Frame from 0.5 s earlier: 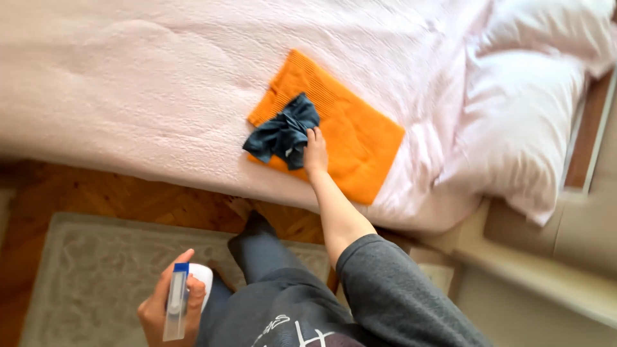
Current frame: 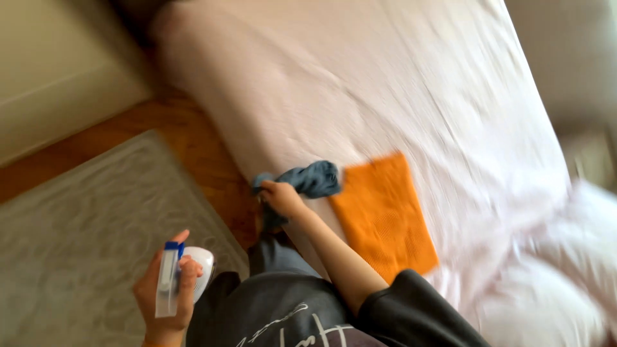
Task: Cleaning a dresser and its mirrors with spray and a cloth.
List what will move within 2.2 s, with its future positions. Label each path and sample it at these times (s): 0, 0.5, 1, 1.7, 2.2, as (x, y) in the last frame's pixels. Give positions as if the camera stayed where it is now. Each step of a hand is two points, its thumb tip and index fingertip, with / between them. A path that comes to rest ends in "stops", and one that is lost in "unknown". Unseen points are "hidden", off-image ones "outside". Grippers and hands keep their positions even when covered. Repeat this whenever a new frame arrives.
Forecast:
dark blue-grey cloth: (297, 185) (2, 325) outside outside hidden
spray bottle with blue nozzle: (181, 275) outside outside outside hidden
left hand: (187, 258)/(182, 236) outside outside outside unknown
right hand: (268, 192)/(266, 187) (15, 317)/(15, 310) outside outside unknown

